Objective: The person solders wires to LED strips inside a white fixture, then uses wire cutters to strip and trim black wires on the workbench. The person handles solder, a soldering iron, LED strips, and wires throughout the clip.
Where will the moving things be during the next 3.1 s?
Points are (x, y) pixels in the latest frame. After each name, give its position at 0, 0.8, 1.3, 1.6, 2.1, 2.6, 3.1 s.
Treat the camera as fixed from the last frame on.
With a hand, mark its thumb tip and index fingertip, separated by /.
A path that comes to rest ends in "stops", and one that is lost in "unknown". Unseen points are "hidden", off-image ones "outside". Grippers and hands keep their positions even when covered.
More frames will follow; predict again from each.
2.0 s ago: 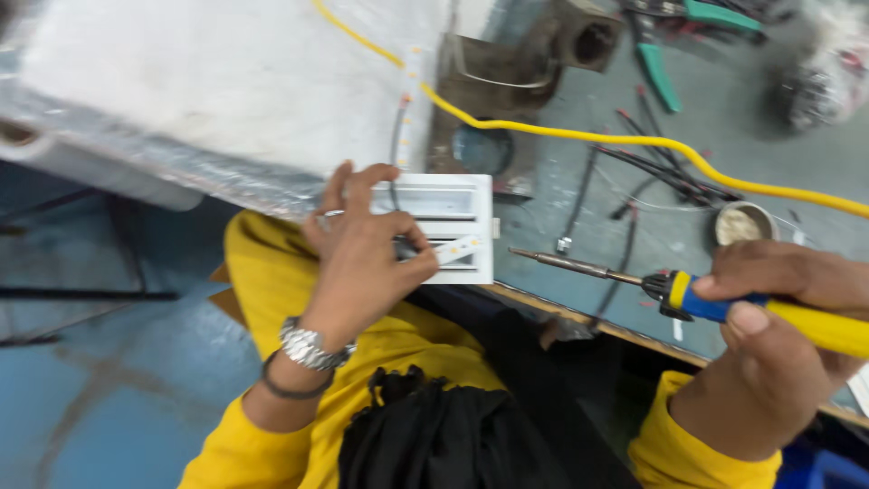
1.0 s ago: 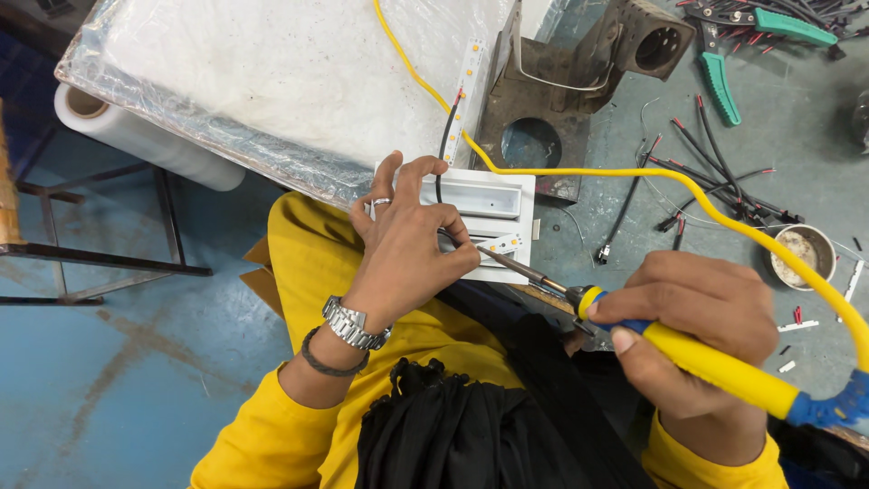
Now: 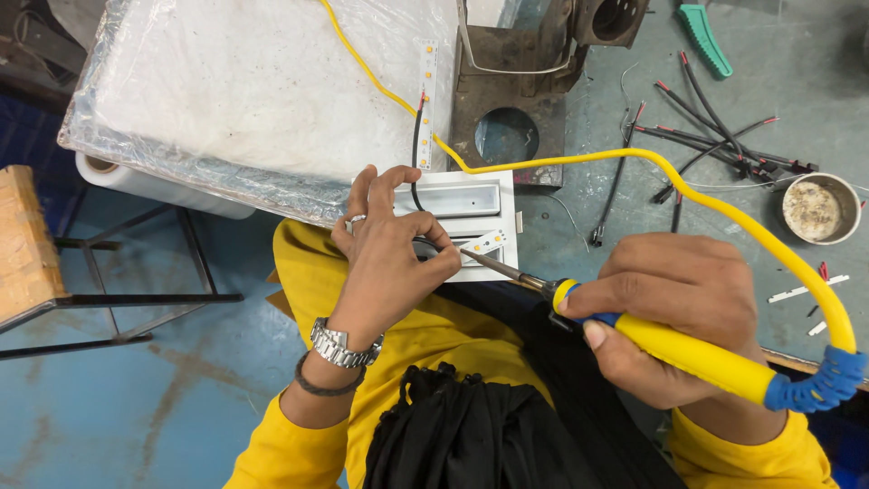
yellow and blue soldering iron: (645, 331) (645, 333) (637, 341) (678, 329) (809, 199) (729, 108) (632, 69)
white light fixture: (459, 224) (457, 224) (456, 223) (453, 223) (446, 219) (427, 209) (407, 196)
white LED strip: (482, 244) (482, 245) (482, 242) (481, 243) (480, 244) (474, 240) (444, 189)
left hand: (449, 260)/(438, 255) (449, 261)/(439, 256) (450, 260)/(440, 256) (451, 260)/(440, 255) (451, 260)/(440, 255) (445, 255)/(435, 251) (421, 233)/(421, 209)
right hand: (594, 325)/(578, 299) (592, 323)/(579, 299) (591, 335)/(574, 309) (616, 314)/(609, 282) (822, 190)/(793, 179) (724, 84)/(727, 84) (575, 187)/(586, 125)

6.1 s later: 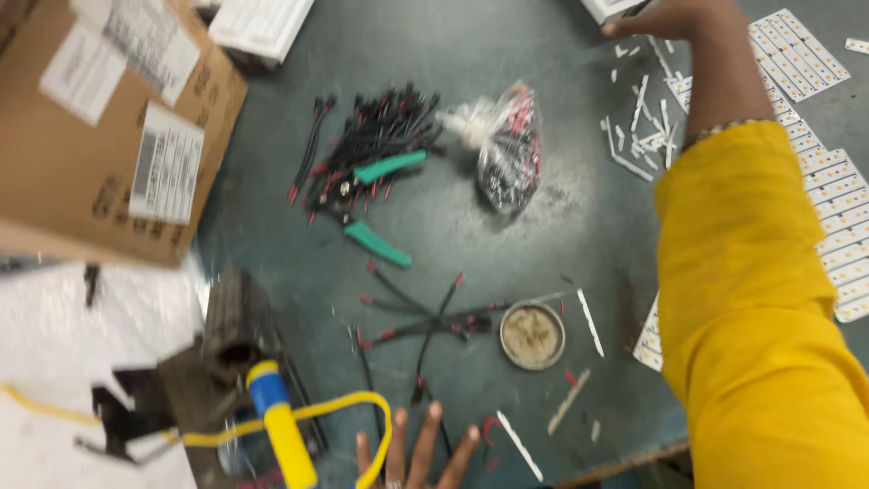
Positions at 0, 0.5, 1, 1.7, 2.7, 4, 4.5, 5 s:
green-handled wire cutters: (360, 204) (360, 204) (360, 204) (360, 204) (360, 204) hidden outside outside
short black wire with red tip: (458, 436) (458, 436) (458, 436) (487, 415) outside outside outside outside
left hand: (461, 452)/(471, 421) outside/(503, 453) outside (445, 488)/(448, 452) outside/(367, 470) outside outside outside

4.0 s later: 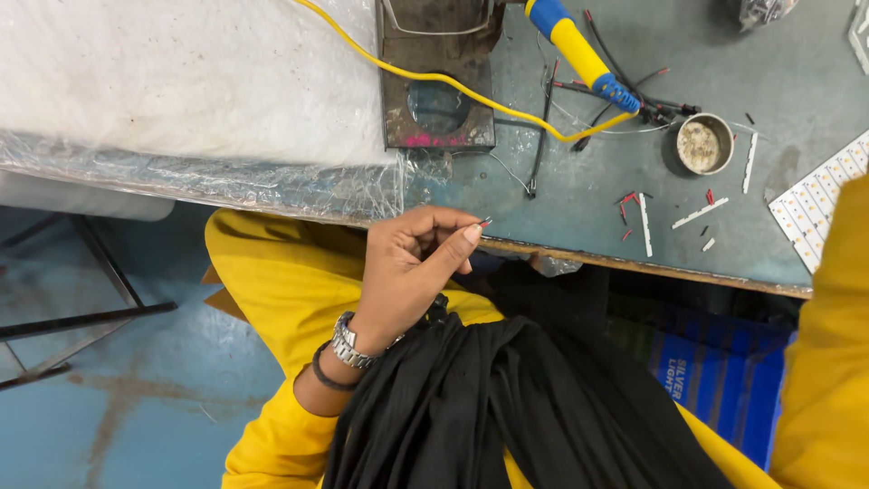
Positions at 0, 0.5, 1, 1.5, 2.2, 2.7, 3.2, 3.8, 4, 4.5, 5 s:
green-handled wire cutters: hidden (672, 266) (554, 265) (565, 253) (550, 255) (544, 260) stops
short black wire with red tip: (472, 228) (498, 217) (522, 211) (538, 215) (534, 217) (535, 219) (534, 219) (533, 217) (536, 218) (532, 226) (533, 225)
left hand: (469, 234)/(475, 228) (494, 224)/(498, 221) (514, 215)/(518, 215) (535, 217)/(537, 227) (534, 222)/(535, 225) (534, 224)/(535, 230) (532, 223)/(532, 229) (531, 223)/(530, 228) (531, 224)/(532, 229) (524, 233)/(523, 234) (523, 233)/(523, 236)

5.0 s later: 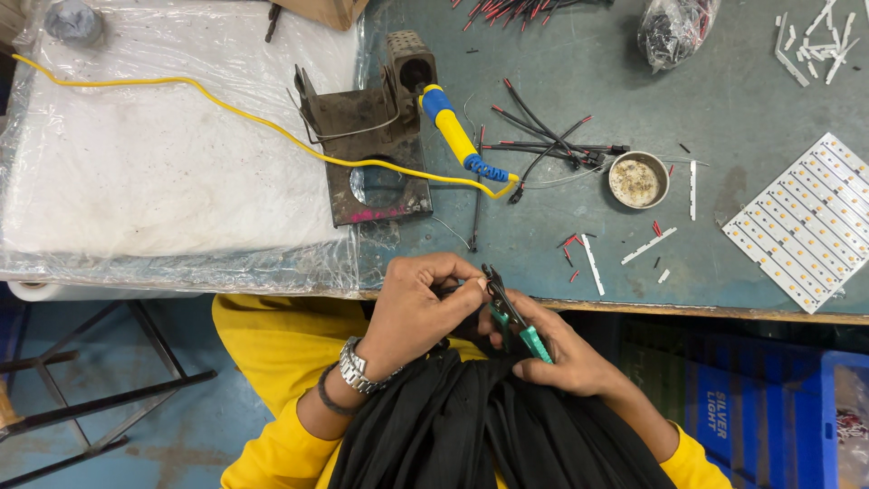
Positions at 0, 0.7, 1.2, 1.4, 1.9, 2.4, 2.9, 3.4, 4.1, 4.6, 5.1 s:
green-handled wire cutters: (511, 312) (593, 311) (642, 287) (647, 293) (681, 288) (666, 287) (648, 286) (647, 332) (630, 333) (623, 328) (617, 330)
short black wire with red tip: (475, 280) (470, 241) (466, 225) stops
short black wire with red tip: (543, 152) (543, 152) (543, 152) (555, 132) (585, 84) (612, 39) (672, 147) (652, 270) (639, 275) (630, 276) (624, 277)
left hand: (478, 286)/(482, 288) (499, 270)/(502, 258) (538, 232)/(545, 213) (556, 153)/(551, 149) (581, 133)/(577, 129) (619, 35)/(617, 28) (650, 150)/(659, 145) (622, 278)/(626, 280) (613, 287)/(612, 288) (613, 288)/(607, 288) (606, 288)/(601, 285)
right hand: (522, 375)/(486, 293) (592, 369)/(560, 275) (634, 344)/(611, 251) (639, 356)/(615, 258) (656, 309)/(641, 233) (612, 238)/(608, 193) (638, 346)/(619, 249) (648, 394)/(612, 289) (634, 393)/(591, 308) (629, 390)/(595, 292) (617, 385)/(591, 294)

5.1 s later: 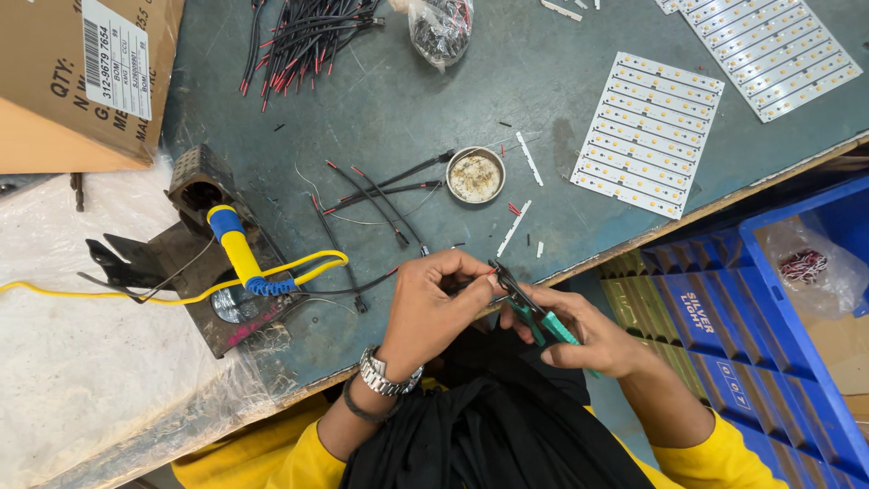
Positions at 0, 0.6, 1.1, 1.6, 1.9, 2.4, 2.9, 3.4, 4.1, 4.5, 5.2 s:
green-handled wire cutters: (532, 310) (532, 312) (534, 320) (532, 319) (532, 319) (555, 294) (572, 254) (571, 226) (550, 234) (549, 238) (538, 271)
short black wire with red tip: (482, 280) (485, 288) (484, 293) (485, 292) (484, 290) (484, 296) (411, 270) (401, 261) (402, 268) stops
short black wire with red tip: (391, 208) (391, 208) (391, 208) (391, 208) (391, 208) (391, 208) (391, 208) (391, 208) (368, 163) (387, 143) (444, 252)
left hand: (494, 283)/(493, 281) (492, 291)/(494, 295) (489, 299)/(488, 305) (490, 297)/(486, 304) (488, 295)/(484, 300) (484, 297)/(483, 298) (447, 256)/(444, 240) (450, 253)/(444, 236) (408, 186)/(393, 161) (396, 166)/(386, 132) (443, 264)/(455, 246)
right hand: (552, 362)/(499, 286) (560, 368)/(498, 296) (560, 373)/(499, 301) (559, 371)/(501, 298) (556, 369)/(499, 300) (576, 349)/(519, 270) (590, 310)/(537, 233) (582, 282)/(540, 201) (566, 285)/(516, 213) (565, 291)/(516, 219) (560, 330)/(501, 251)

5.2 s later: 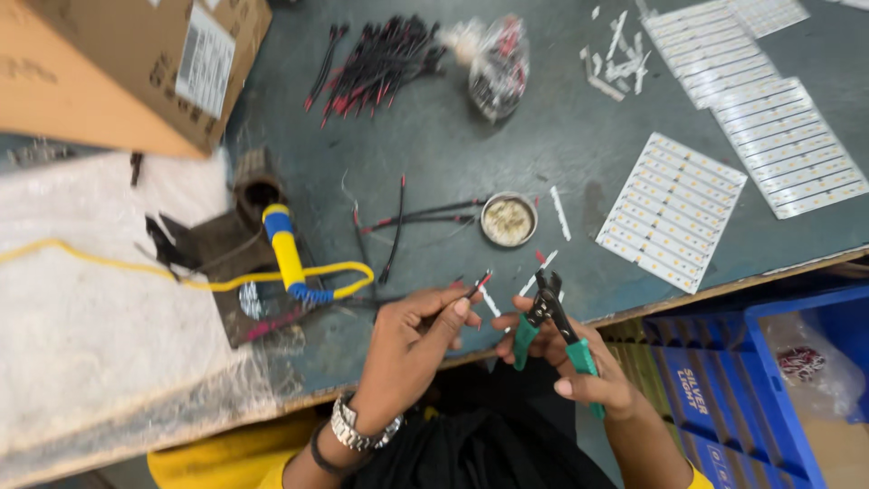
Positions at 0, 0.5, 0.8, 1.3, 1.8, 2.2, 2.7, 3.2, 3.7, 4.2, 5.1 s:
green-handled wire cutters: (551, 326) (511, 357) (507, 359) (509, 363) (509, 366) (509, 367) (507, 370) (507, 369) (511, 368) (551, 326) (550, 330)
short black wire with red tip: (468, 293) (453, 330) (456, 334) (462, 335) (464, 339) (465, 338) (463, 340) (462, 340) (465, 340) (391, 311) (406, 303)
left hand: (463, 304)/(476, 288) (456, 329)/(464, 328) (460, 334)/(468, 333) (467, 339)/(473, 337) (470, 343)/(473, 344) (467, 342)/(471, 340) (464, 345)/(470, 345) (466, 345)/(472, 347) (467, 345)/(471, 345) (452, 300)/(446, 295) (341, 292)/(339, 280)
right hand: (566, 389)/(516, 300) (533, 421)/(477, 337) (529, 426)/(474, 344) (530, 431)/(479, 354) (530, 430)/(481, 351) (528, 430)/(481, 350) (528, 435)/(480, 352) (531, 434)/(479, 348) (528, 427)/(485, 348) (564, 386)/(519, 299) (570, 383)/(515, 305)

